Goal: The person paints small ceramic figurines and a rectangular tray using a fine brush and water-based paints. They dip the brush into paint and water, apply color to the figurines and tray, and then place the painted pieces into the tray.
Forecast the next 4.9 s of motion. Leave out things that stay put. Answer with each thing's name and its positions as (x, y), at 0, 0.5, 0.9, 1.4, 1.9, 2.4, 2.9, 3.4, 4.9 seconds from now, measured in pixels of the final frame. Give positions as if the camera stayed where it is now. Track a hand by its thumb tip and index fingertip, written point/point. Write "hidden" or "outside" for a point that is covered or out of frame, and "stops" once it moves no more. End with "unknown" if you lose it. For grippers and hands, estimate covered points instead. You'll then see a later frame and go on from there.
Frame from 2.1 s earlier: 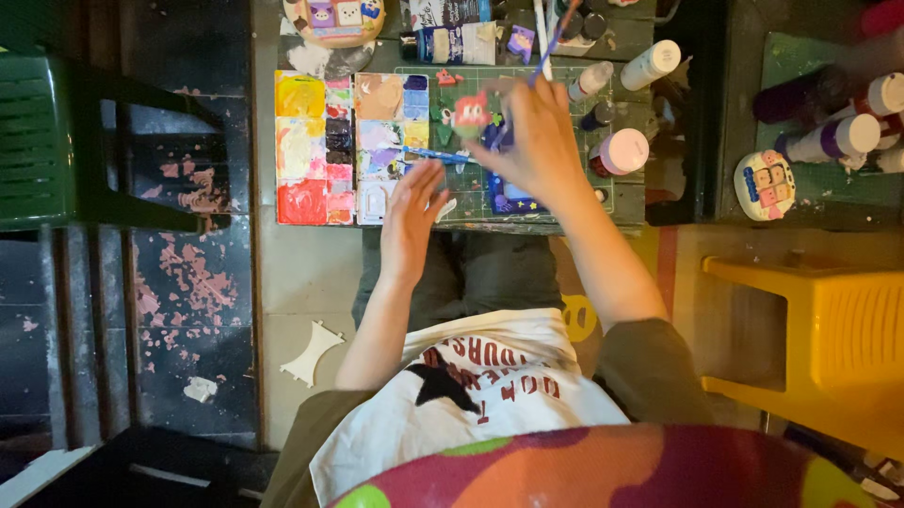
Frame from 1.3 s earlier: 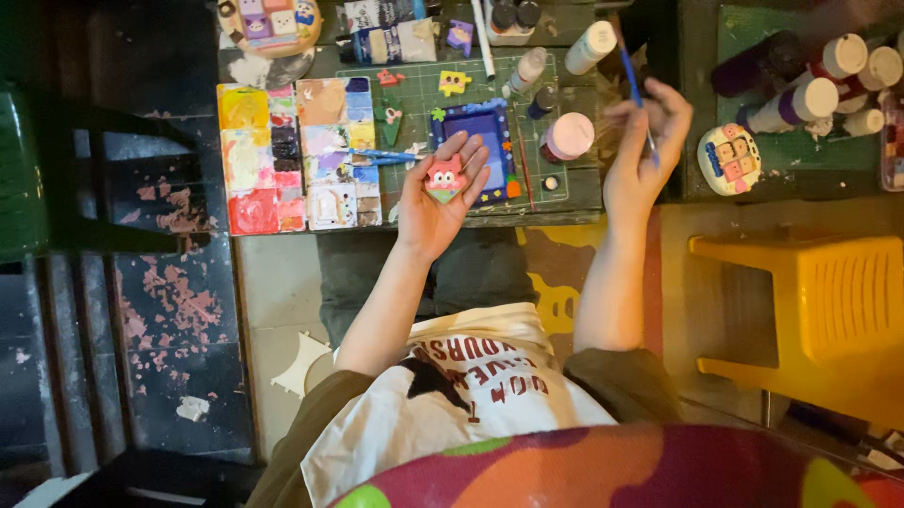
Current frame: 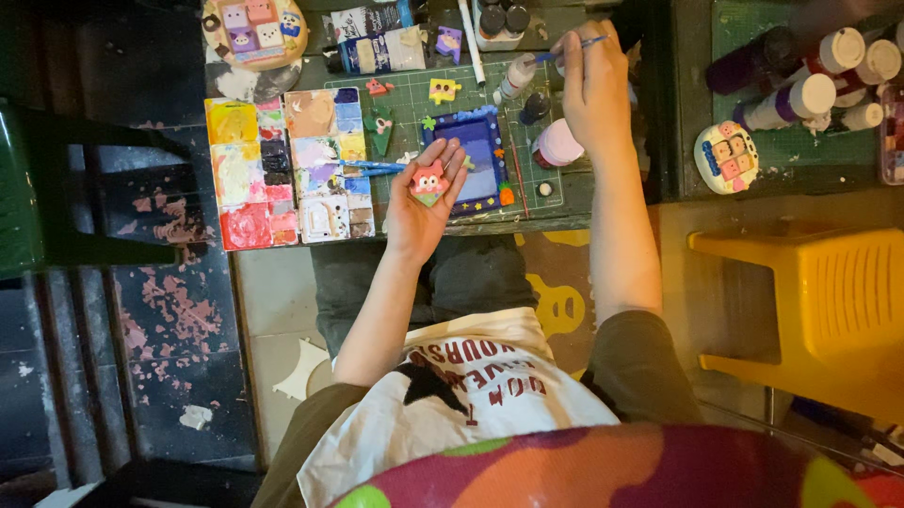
pink starfish figurine: (428, 183) (417, 157) (405, 174) (343, 176) (323, 166) (322, 177) (323, 176) (312, 197) (296, 214)
blue-handled paintbrush: (562, 51) (590, 16) (597, 51) (381, 211) (342, 218) (331, 229) (346, 224) (335, 264) (354, 235)
left hand: (411, 163)/(442, 143) (395, 140)/(428, 118) (385, 160)/(416, 134) (317, 159)/(357, 127) (301, 151)/(333, 118) (300, 162)/(329, 130) (302, 161)/(330, 128) (291, 181)/(319, 147) (276, 197)/(305, 164)
right hand: (573, 36)/(564, 54) (598, 3)/(582, 19) (639, 36)/(614, 50) (387, 216)/(388, 207) (334, 228)/(337, 214) (326, 249)/(331, 233) (338, 244)/(342, 228) (328, 270)/(330, 259) (357, 235)/(359, 232)

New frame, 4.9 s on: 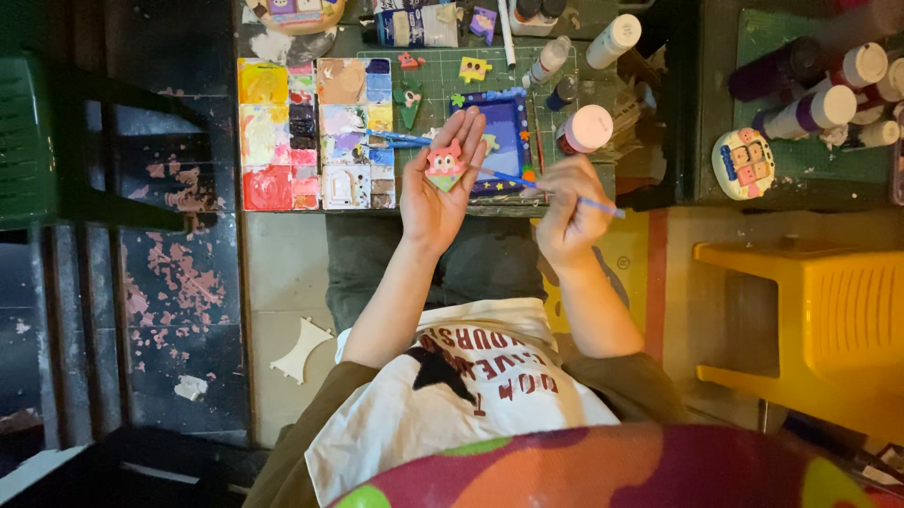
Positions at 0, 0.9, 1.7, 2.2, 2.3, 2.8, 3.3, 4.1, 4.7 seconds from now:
pink starfish figurine: (444, 167) (441, 180) (447, 181) (448, 181) (448, 182) (450, 177) (453, 185) (477, 110) (443, 46)
blue-handled paintbrush: (544, 188) (501, 240) (510, 239) (521, 252) (542, 260) (612, 219) (549, 200) (540, 86) (494, 25)
left hand: (428, 146)/(462, 114) (424, 168)/(458, 132) (435, 170)/(471, 136) (442, 171)/(477, 136) (443, 171)/(478, 138) (441, 166)/(470, 123) (440, 183)/(453, 128) (324, 178)/(341, 133) (296, 173)/(315, 132)
right hand: (557, 186)/(544, 185) (490, 266)/(495, 241) (496, 256)/(505, 239) (510, 275)/(519, 251) (532, 267)/(540, 256) (622, 237)/(612, 209) (471, 226)/(519, 218) (468, 134)/(488, 106) (433, 89)/(456, 53)

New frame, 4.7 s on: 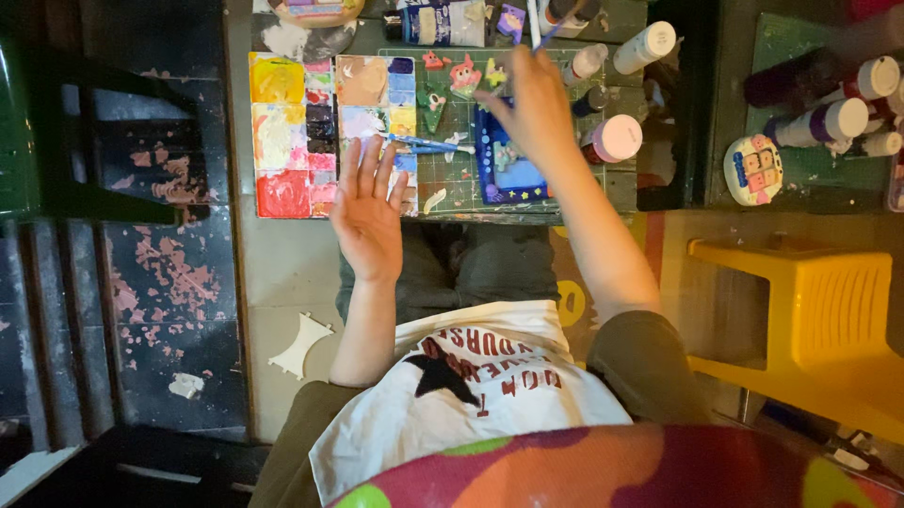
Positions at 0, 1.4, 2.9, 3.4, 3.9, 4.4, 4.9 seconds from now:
blue-handled paintbrush: (554, 31) (671, 54) outside outside (658, 103) (696, 122) (675, 223)
blue rectangular decorated tray: (507, 155) (507, 155) (507, 155) (507, 155) (514, 114) (510, 128) (477, 162)
pale teal figurine: (503, 155) (559, 104) (579, 8) stops
left hand: (340, 189)/(356, 142) (449, 167)/(464, 151) (413, 131)/(431, 115) (435, 140)/(452, 121) (514, 139)/(509, 112) (530, 106)/(549, 95) (484, 100)/(558, 84)
right hand: (480, 96)/(510, 59) (578, 124)/(614, 84) (587, 14)/outside (633, 1)/outside (543, 138)/(620, 101) (574, 150)/(671, 77) (588, 221)/(635, 222)

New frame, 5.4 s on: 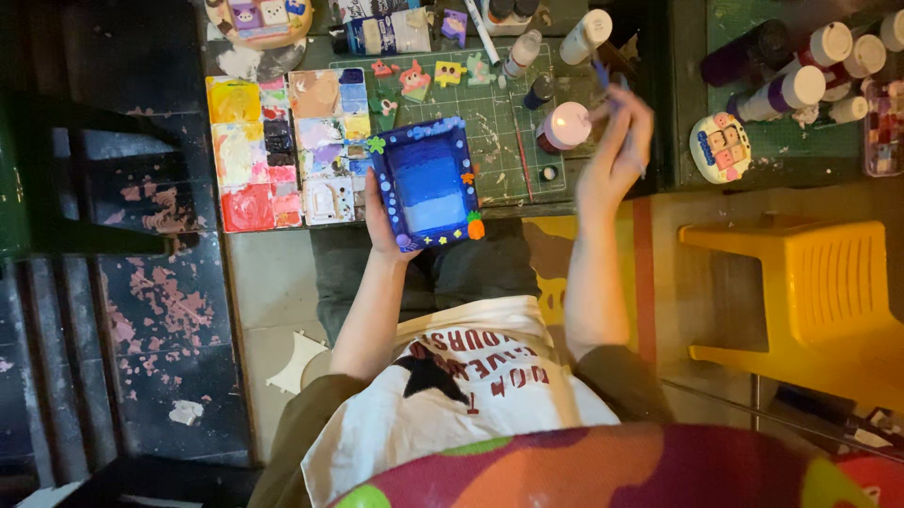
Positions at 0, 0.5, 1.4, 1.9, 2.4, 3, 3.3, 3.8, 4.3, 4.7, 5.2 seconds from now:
blue-handled paintbrush: (616, 107) (605, 28) (552, 30) (590, 27) (613, 186) (517, 238) (526, 245) (511, 258) (491, 283) (487, 297) (498, 314)
blue rectangular decorated tray: (428, 185) (430, 188) (428, 190) (430, 185) (461, 199) (469, 215) (470, 218) stops
left hand: (366, 170)/(428, 146) (367, 172)/(429, 149) (369, 172)/(431, 151) (373, 167)/(430, 148) (407, 190)/(479, 172) (412, 210)/(469, 198) (413, 214)/(470, 203) (414, 217)/(471, 205) stops
right hand: (622, 113)/(615, 95) (610, 8)/(592, 35) outside/(557, 28) outside/(607, 19) (642, 199)/(625, 187) (525, 236)/(512, 233) (537, 242)/(522, 239) (524, 254)/(511, 250) (494, 290)/(488, 286) (482, 299)/(479, 298) (489, 312)/(485, 309)

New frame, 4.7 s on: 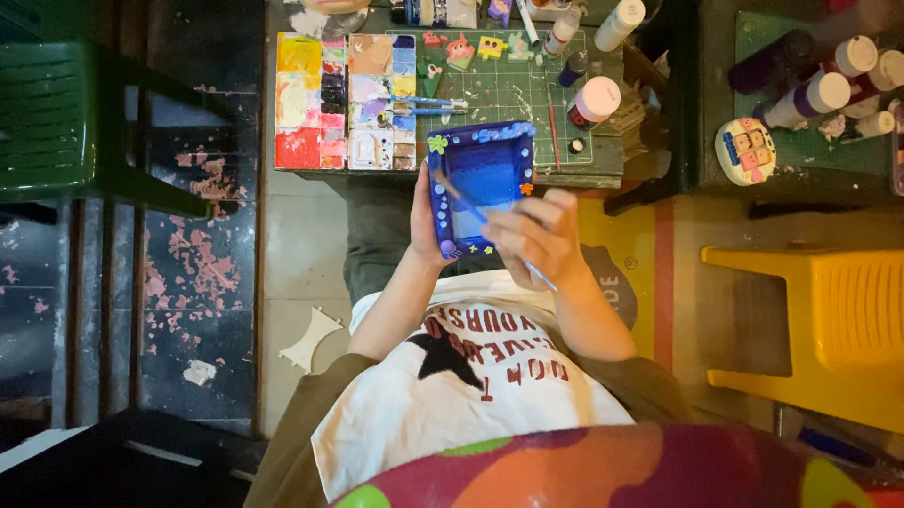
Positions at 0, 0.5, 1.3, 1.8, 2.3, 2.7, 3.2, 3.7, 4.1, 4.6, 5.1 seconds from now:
blue-handled paintbrush: (497, 231) (508, 250) (499, 258) (490, 211) (492, 175) (496, 194) (509, 207) (506, 202) (500, 227) (504, 230) (500, 252)
blue rectangular decorated tray: (480, 189) (481, 189) (484, 185) (485, 163) (485, 125) (485, 134) (490, 153) (491, 155) stops
left hand: (424, 166)/(480, 157) (424, 167)/(482, 157) (427, 164)/(483, 155) (432, 140)/(482, 132) (436, 100)/(479, 89) (442, 111)/(478, 105) (450, 128)/(489, 126) (449, 133)/(489, 131) (448, 137)/(487, 136) (452, 145)/(485, 146) (452, 147)/(483, 147)
right hand: (492, 236)/(488, 230) (498, 249)/(494, 241) (493, 259)/(488, 253) (489, 225)/(484, 214) (489, 190)/(488, 178) (490, 199)/(488, 189) (499, 202)/(497, 196) (502, 205)/(500, 203) (495, 229)/(496, 222) (498, 241)/(496, 229) (496, 259)/(493, 251)

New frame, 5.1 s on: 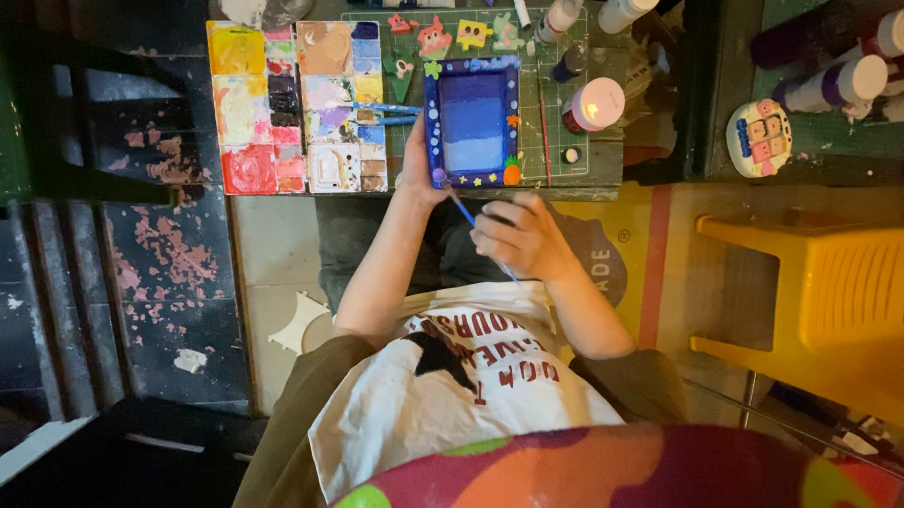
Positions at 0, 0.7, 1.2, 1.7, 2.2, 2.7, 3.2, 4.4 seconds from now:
blue-handled paintbrush: (480, 233) (475, 240) (519, 212) (533, 220) (648, 137) outside outside (524, 96)
left hand: (429, 106)/(463, 106) (424, 110)/(460, 110) (422, 114)/(460, 110) stops
right hand: (476, 239)/(472, 232) (477, 250)/(472, 243) (529, 204)/(518, 207) (533, 212)/(523, 216) (666, 142)/(659, 139) outside outside (539, 86)/(534, 90)

